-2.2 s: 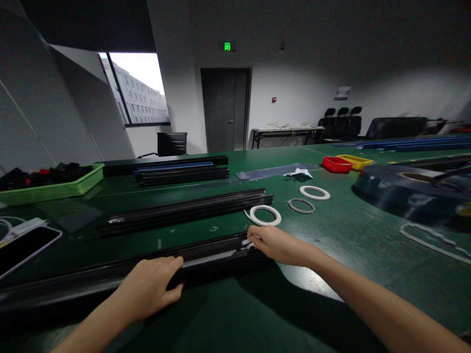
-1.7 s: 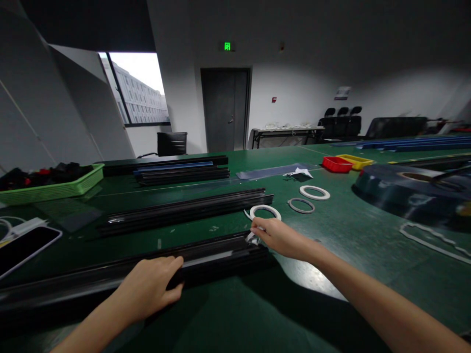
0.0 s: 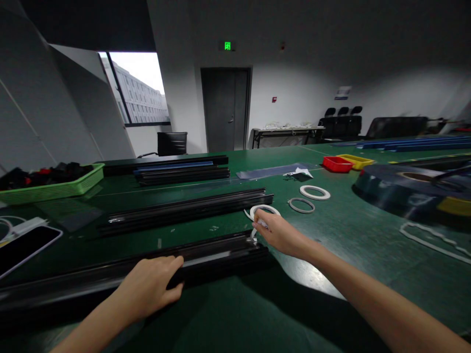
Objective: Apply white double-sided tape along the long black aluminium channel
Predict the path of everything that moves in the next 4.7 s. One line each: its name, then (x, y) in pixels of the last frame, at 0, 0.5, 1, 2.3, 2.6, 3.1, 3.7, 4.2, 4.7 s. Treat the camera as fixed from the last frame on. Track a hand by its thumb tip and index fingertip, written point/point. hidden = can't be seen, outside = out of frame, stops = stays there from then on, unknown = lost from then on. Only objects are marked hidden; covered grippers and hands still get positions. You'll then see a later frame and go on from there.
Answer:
long black aluminium channel: (121, 281) (119, 282) (115, 283) (201, 275) (208, 275) (212, 271) (214, 267) (218, 263) (204, 258)
white tape backing strip: (255, 230) (254, 230) (274, 247) (328, 297) (328, 297) (328, 297) hidden hidden hidden
left hand: (181, 280)/(182, 270) (180, 281)/(183, 270) (180, 282)/(180, 272) (191, 300)/(183, 281) (195, 293)/(187, 271) (196, 289)/(190, 265) (206, 292)/(197, 272) (205, 276)/(213, 243) (184, 277)/(196, 241)
right hand: (256, 223)/(256, 225) (260, 216)/(259, 219) (270, 222)/(269, 229) (248, 279)/(249, 287) (253, 288)/(251, 296) (230, 237)/(211, 221) (208, 245)/(194, 240) (223, 237)/(216, 234) (233, 230)/(230, 230)

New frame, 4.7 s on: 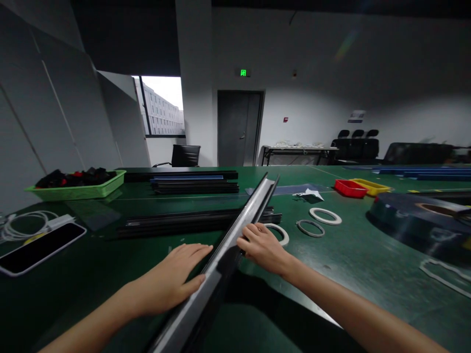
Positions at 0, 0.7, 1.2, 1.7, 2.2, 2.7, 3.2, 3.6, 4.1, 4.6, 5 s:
long black aluminium channel: (219, 265) (260, 265) (281, 266) (291, 266) (289, 264) (289, 263) (289, 264) (289, 263) (289, 263) stops
left hand: (204, 277)/(214, 249) (187, 273)/(195, 264) (186, 270)/(191, 264) (186, 262)/(192, 259) (177, 262)/(192, 249) (179, 265)/(184, 265) (182, 264)/(185, 266) (181, 263)/(186, 265) (184, 264)/(185, 266) stops
right hand: (244, 244)/(241, 244) (261, 273)/(252, 271) (273, 276)/(261, 271) (248, 289)/(252, 270) (218, 283)/(226, 273) (217, 283)/(228, 276) (219, 283)/(229, 276) stops

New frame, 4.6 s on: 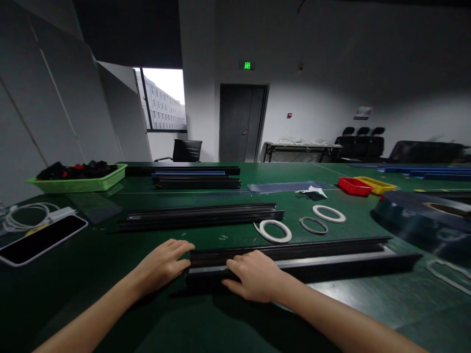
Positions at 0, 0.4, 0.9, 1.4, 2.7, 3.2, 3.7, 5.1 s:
white tape backing strip: hidden hidden hidden hidden hidden (198, 263) (206, 264) (210, 266)
left hand: (185, 262)/(190, 264) (187, 261)/(191, 262) (189, 262)/(191, 262) (189, 265)/(193, 263) (189, 262)/(196, 262) (189, 261)/(197, 262) (193, 264)/(205, 261) (189, 265)/(208, 262)
right hand: (225, 282)/(234, 273) (226, 282)/(235, 272) (227, 282)/(235, 272) (227, 283)/(236, 272) (227, 284)/(236, 273) (227, 284)/(236, 273) (225, 280)/(221, 266) (224, 289)/(212, 262)

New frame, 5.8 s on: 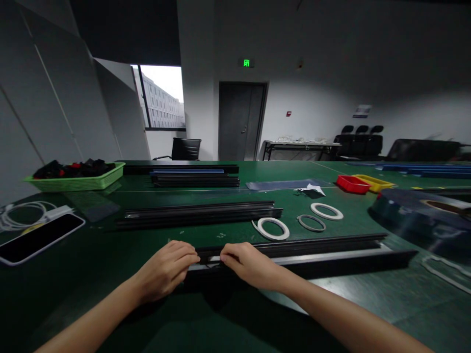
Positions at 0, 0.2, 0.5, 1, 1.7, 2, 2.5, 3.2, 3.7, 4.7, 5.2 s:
left hand: (188, 268)/(201, 260) (196, 281)/(202, 265) (196, 281)/(201, 269) (193, 280)/(198, 273) (187, 278)/(193, 272) stops
right hand: (223, 256)/(222, 264) (226, 257)/(225, 260) (228, 255)/(228, 258) (229, 256)/(227, 255) (227, 254)/(226, 259) (224, 255)/(229, 262) (227, 254)/(224, 260) (224, 256)/(227, 262) (223, 260)/(222, 266) (223, 259)/(223, 265) (226, 254)/(222, 261)

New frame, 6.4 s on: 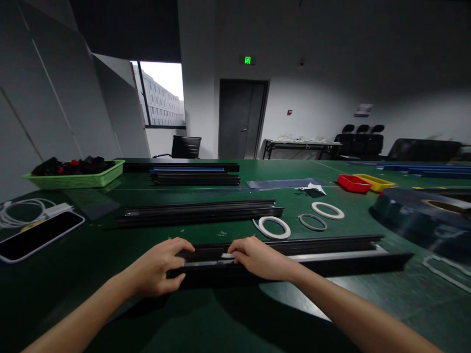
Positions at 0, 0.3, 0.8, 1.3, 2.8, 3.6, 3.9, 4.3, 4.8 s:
long black aluminium channel: (288, 261) (286, 261) (286, 260) (286, 260) (282, 260) (280, 261) (280, 260) (267, 263) (267, 263)
left hand: (182, 275)/(186, 274) (177, 273)/(184, 269) (197, 273)/(201, 260) (197, 274)/(197, 267) (189, 275)/(191, 270) (197, 276)/(205, 263) (200, 275)/(203, 270) (189, 281)/(186, 276) (192, 280)/(187, 272)

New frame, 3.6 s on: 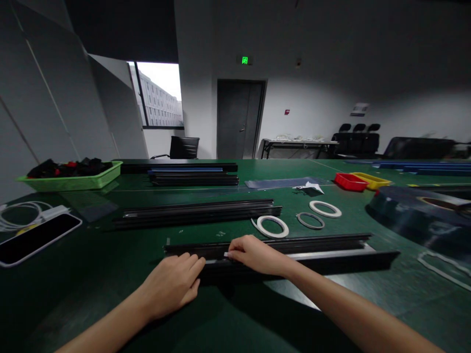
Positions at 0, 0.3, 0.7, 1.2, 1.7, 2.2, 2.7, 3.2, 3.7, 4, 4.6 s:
long black aluminium channel: (278, 260) (278, 259) (265, 262) (265, 262) (265, 262) (264, 262) (254, 264) (253, 264) (253, 264) (253, 264) (245, 266)
left hand: (196, 276)/(204, 263) (199, 275)/(201, 270) (188, 281)/(185, 276) (191, 281)/(186, 273) (192, 281)/(187, 274) (199, 279)/(191, 273) (189, 278)/(182, 274) (187, 279)/(180, 275) (188, 280)/(186, 275) (197, 279)/(193, 276) (193, 277)/(185, 273)

